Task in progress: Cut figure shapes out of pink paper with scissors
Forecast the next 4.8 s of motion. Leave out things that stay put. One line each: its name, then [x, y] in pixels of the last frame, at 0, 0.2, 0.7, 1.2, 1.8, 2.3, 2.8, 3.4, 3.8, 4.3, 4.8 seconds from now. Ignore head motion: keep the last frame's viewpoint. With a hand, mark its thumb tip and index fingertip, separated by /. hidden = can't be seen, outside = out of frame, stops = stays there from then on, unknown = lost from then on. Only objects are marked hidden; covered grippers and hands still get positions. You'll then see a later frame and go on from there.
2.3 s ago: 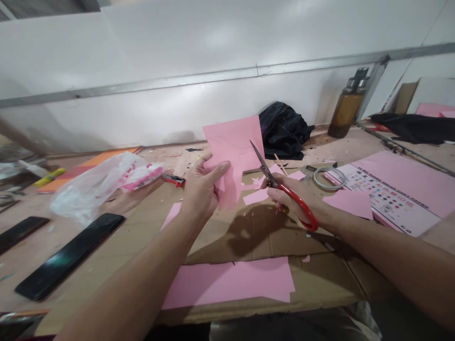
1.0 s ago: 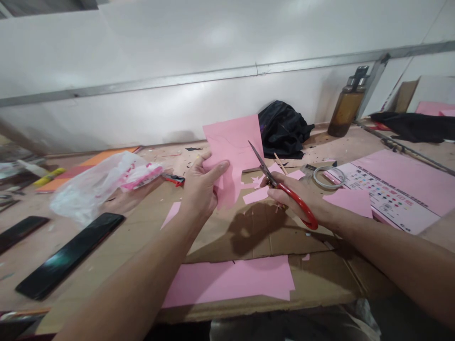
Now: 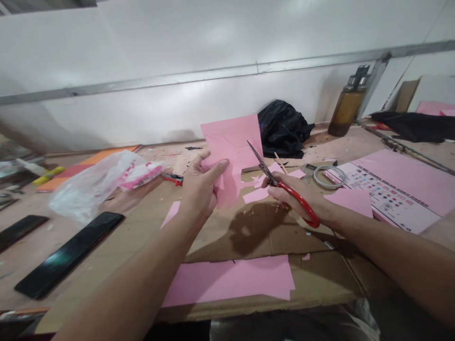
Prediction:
red-handled scissors: [279, 184] [279, 184] [279, 183] [280, 184] [280, 183] [279, 183] [279, 184] [278, 190] [276, 193] stops
right hand: [268, 191]/[269, 193] [266, 191]/[268, 193] [266, 190]/[267, 192] [266, 189]/[272, 194] [266, 189]/[273, 195] [266, 188]/[272, 195] [266, 192]/[279, 200] [263, 199]/[272, 206] [261, 203]/[268, 207] [261, 206]/[269, 209] [262, 207]/[269, 210]

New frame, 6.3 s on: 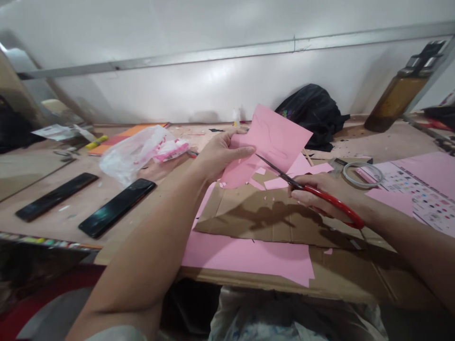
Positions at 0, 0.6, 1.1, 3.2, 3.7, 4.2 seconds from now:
pink paper sheet with drawn figure outline: [269, 146] [271, 150] [272, 149] [278, 149] [278, 147] [279, 145]
right hand: [287, 196]/[299, 204] [288, 197]/[302, 206] [289, 197]/[305, 205] [287, 195]/[302, 205] [288, 194]/[297, 202] [290, 187]/[301, 203]

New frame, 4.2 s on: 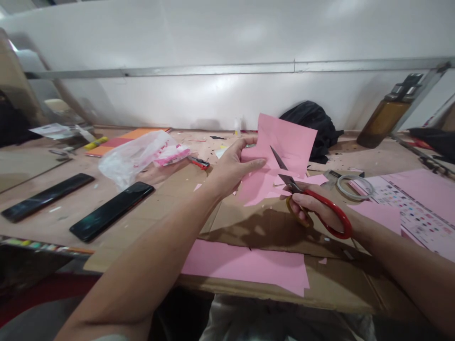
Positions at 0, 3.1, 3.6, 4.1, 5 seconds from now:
right hand: [288, 196]/[298, 212] [289, 199]/[299, 210] [289, 199]/[305, 210] [290, 196]/[293, 202] [291, 191]/[309, 215]

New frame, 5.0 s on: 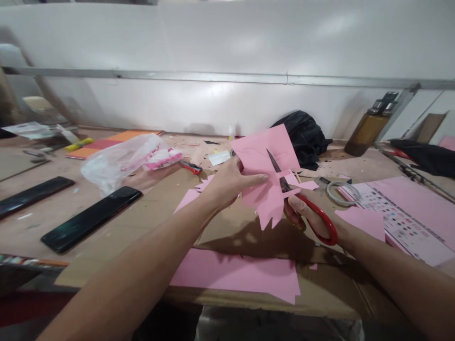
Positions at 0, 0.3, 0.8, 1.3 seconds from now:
left hand: [271, 179]/[265, 167] [271, 179]/[265, 169] [267, 163]/[262, 162] [263, 161]/[257, 161]
right hand: [282, 198]/[299, 220] [281, 199]/[299, 218] [280, 201]/[289, 211] [288, 213]/[289, 211]

